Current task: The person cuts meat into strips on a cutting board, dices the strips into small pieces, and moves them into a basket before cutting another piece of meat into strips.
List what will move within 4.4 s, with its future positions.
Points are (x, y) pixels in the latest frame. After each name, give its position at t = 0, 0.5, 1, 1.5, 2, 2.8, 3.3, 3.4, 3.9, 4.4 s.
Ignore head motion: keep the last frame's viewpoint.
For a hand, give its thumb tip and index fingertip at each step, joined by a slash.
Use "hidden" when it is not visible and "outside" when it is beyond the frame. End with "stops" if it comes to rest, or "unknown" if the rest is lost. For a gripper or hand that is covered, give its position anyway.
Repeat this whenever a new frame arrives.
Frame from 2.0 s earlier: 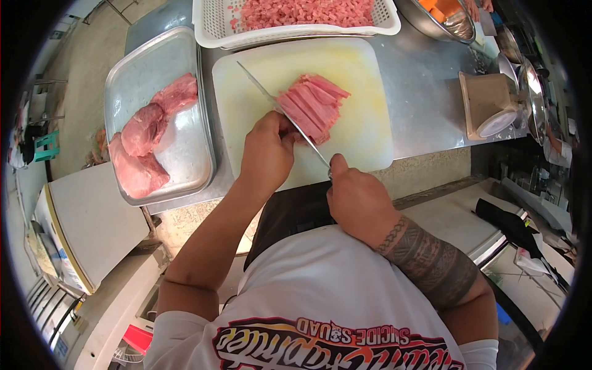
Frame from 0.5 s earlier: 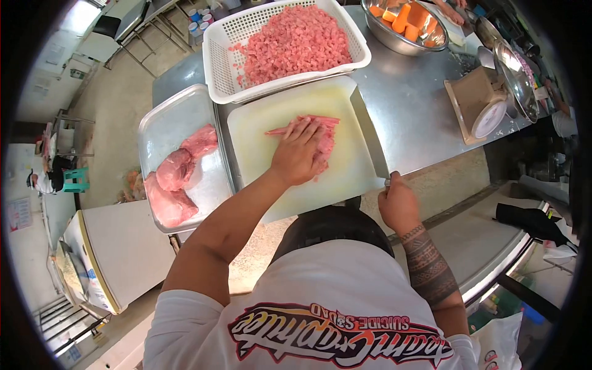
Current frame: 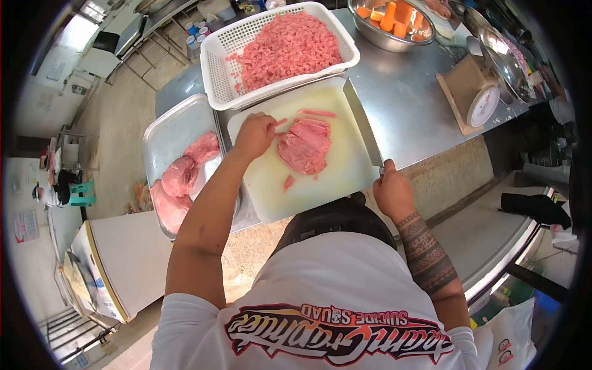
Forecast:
large steel cleaver knife: (364, 128) (365, 126) (361, 123) (365, 121) (361, 121) (368, 129) (371, 127) (369, 125) (360, 125) (332, 141)
thin meat strip: (317, 113) (317, 113) (317, 113) (329, 111) hidden hidden hidden hidden hidden hidden
left hand: (272, 131)/(276, 125) (268, 130)/(274, 124) (297, 137)/(299, 134) (320, 109)/(321, 109) (279, 145)/(276, 140) (301, 153)/(315, 129) (295, 172)/(326, 130) (298, 171)/(326, 131) (316, 171)/(307, 129) (320, 160)/(284, 128)
right hand: (380, 180)/(386, 171) (378, 181)/(385, 172) (379, 177)/(384, 168) (382, 174)/(388, 167) (380, 175)/(385, 166) (385, 181)/(391, 173) (383, 183)/(390, 176) (382, 180)/(389, 174) (383, 177)/(387, 170) (373, 175)/(371, 166)

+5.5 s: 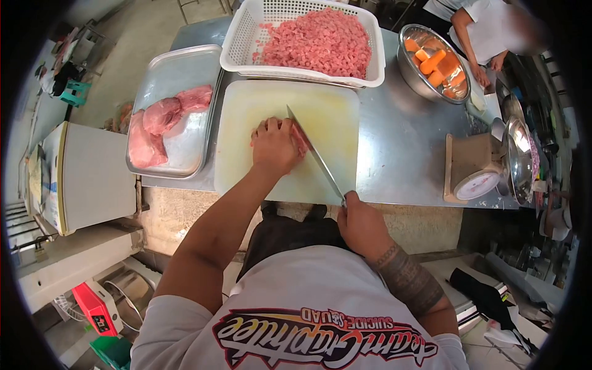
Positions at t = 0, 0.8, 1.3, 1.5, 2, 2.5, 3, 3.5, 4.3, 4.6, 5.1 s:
large steel cleaver knife: (316, 155) (302, 141) (313, 140) (309, 146) (283, 116) (303, 140) (291, 128) (271, 117) (271, 118) (304, 129) (310, 138)
left hand: (291, 138)/(286, 125) (292, 137)/(286, 124) (282, 133)/(277, 125) (284, 133)/(279, 123) (284, 135)/(279, 124) (281, 133)/(277, 123) (279, 137)/(273, 125) (278, 134)/(272, 122) (277, 135)/(272, 127) (277, 131)/(271, 124) (294, 167)/(283, 128)
right hand: (342, 210)/(350, 206) (330, 203)/(334, 193) (336, 191)/(342, 188) (344, 205)/(350, 199) (310, 154)/(313, 144) (343, 197)/(345, 187) (332, 176)/(334, 166) (308, 154)/(309, 146) (306, 158)/(307, 147) (335, 170)/(337, 164) (339, 187)/(340, 176)

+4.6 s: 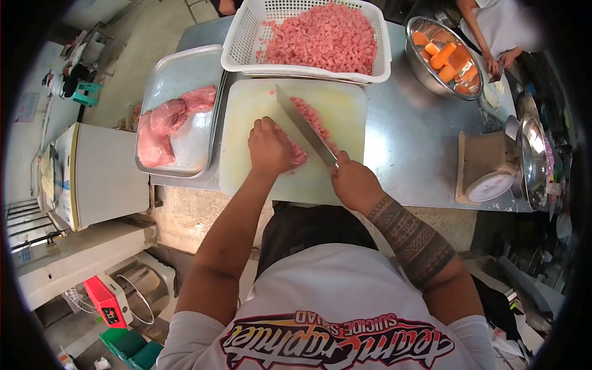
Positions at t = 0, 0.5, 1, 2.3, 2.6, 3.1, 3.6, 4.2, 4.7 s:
large steel cleaver knife: (306, 128) (312, 137) (310, 141) (296, 128) (287, 128) (299, 134) (274, 116) (285, 134) (297, 126)
pile of cut pink meat: (291, 139) (292, 142) (287, 136) (294, 127) (297, 127) stops
left hand: (279, 131)/(273, 124) (297, 166)/(285, 127) (296, 155)/(274, 121) (283, 133)/(279, 123) (284, 133)/(280, 120) (283, 132)/(276, 121) (281, 133)/(276, 122) (282, 135)/(275, 122) (273, 128)/(269, 119)
right hand: (338, 170)/(341, 164) (342, 188)/(344, 176) (337, 192)/(339, 179) (327, 185)/(334, 173) (317, 182)/(323, 171) (331, 195)/(339, 184) (301, 162)/(307, 151) (315, 193)/(321, 179) (320, 176)/(328, 162)

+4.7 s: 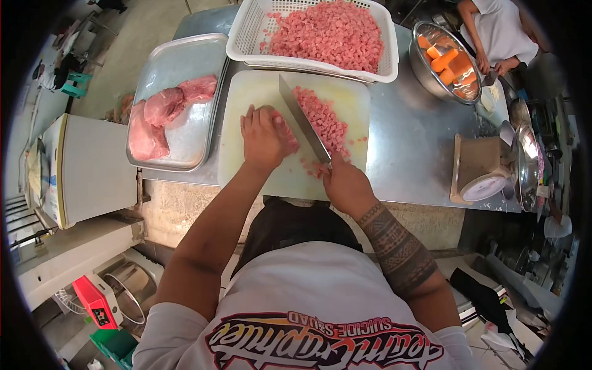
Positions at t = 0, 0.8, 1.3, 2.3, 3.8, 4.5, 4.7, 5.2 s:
large steel cleaver knife: (304, 121) (274, 111) (306, 128) (296, 119) (288, 143) (268, 121) (267, 115) (290, 118)
left hand: (279, 122)/(275, 112) (278, 127)/(274, 112) (275, 123)/(271, 113) (270, 121)/(268, 112) (270, 131)/(265, 118) (266, 126)/(264, 116) (266, 124)/(263, 117) (298, 166)/(297, 156)
right hand: (327, 172)/(334, 158) (298, 162)/(305, 152) (328, 180)/(337, 171) (319, 168)/(325, 162) (323, 202)/(330, 194) (297, 170)/(302, 161) (294, 159)/(302, 150) (318, 162)/(326, 153)

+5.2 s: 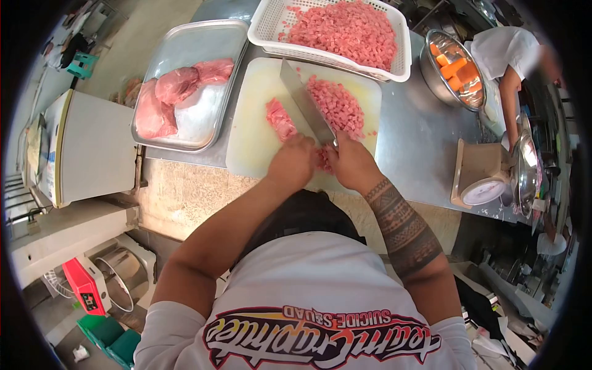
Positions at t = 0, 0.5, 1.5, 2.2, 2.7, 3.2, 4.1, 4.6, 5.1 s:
large steel cleaver knife: (307, 105) (300, 109) (300, 112) (304, 117) (297, 127) (278, 103) (285, 120) (275, 97) (287, 126)
left hand: (310, 153)/(310, 143) (309, 158)/(311, 151) (304, 154)/(305, 153) (274, 108)/(271, 106) (277, 116)/(275, 105) (276, 113)/(274, 105) (274, 114)/(274, 108) (270, 113)/(271, 106) (270, 116)/(271, 108)
right hand: (331, 150)/(339, 142) (325, 159)/(332, 152) (322, 162)/(329, 155) (328, 177)/(337, 171) (327, 187)/(333, 180) (303, 158)/(309, 151) (311, 181)/(319, 172) (298, 143)/(306, 137) (312, 187)/(321, 180)

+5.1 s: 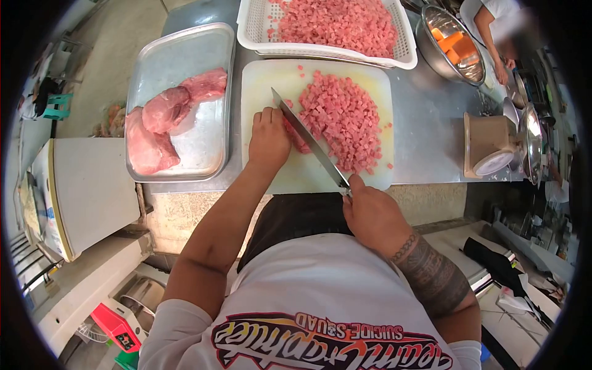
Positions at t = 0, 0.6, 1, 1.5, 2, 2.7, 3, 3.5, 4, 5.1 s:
large steel cleaver knife: (310, 140) (282, 112) (292, 114) (287, 123) (285, 107) (274, 102) (311, 104) (344, 91) (399, 133) (422, 131)
pile of cut pink meat: (339, 120) (339, 120) (339, 120) (339, 120) (339, 120) (339, 120) (344, 118) (359, 119) (368, 131) (334, 121)
left hand: (281, 126)/(281, 117) (280, 126)/(279, 117) (272, 127)/(274, 122) (270, 126)/(273, 125) (269, 129)/(270, 127) (273, 131)/(275, 129) (268, 153)/(265, 132) (372, 196)/(367, 141) (365, 143)/(357, 98) (301, 87)/(282, 61)
right hand: (349, 201)/(356, 191) (320, 167)/(323, 159) (330, 170)/(334, 160) (326, 181)/(330, 167) (320, 156)/(327, 149) (307, 153)/(313, 146) (330, 162)/(338, 154) (362, 174)/(361, 168) (426, 195)/(430, 183) (441, 186)/(443, 172)

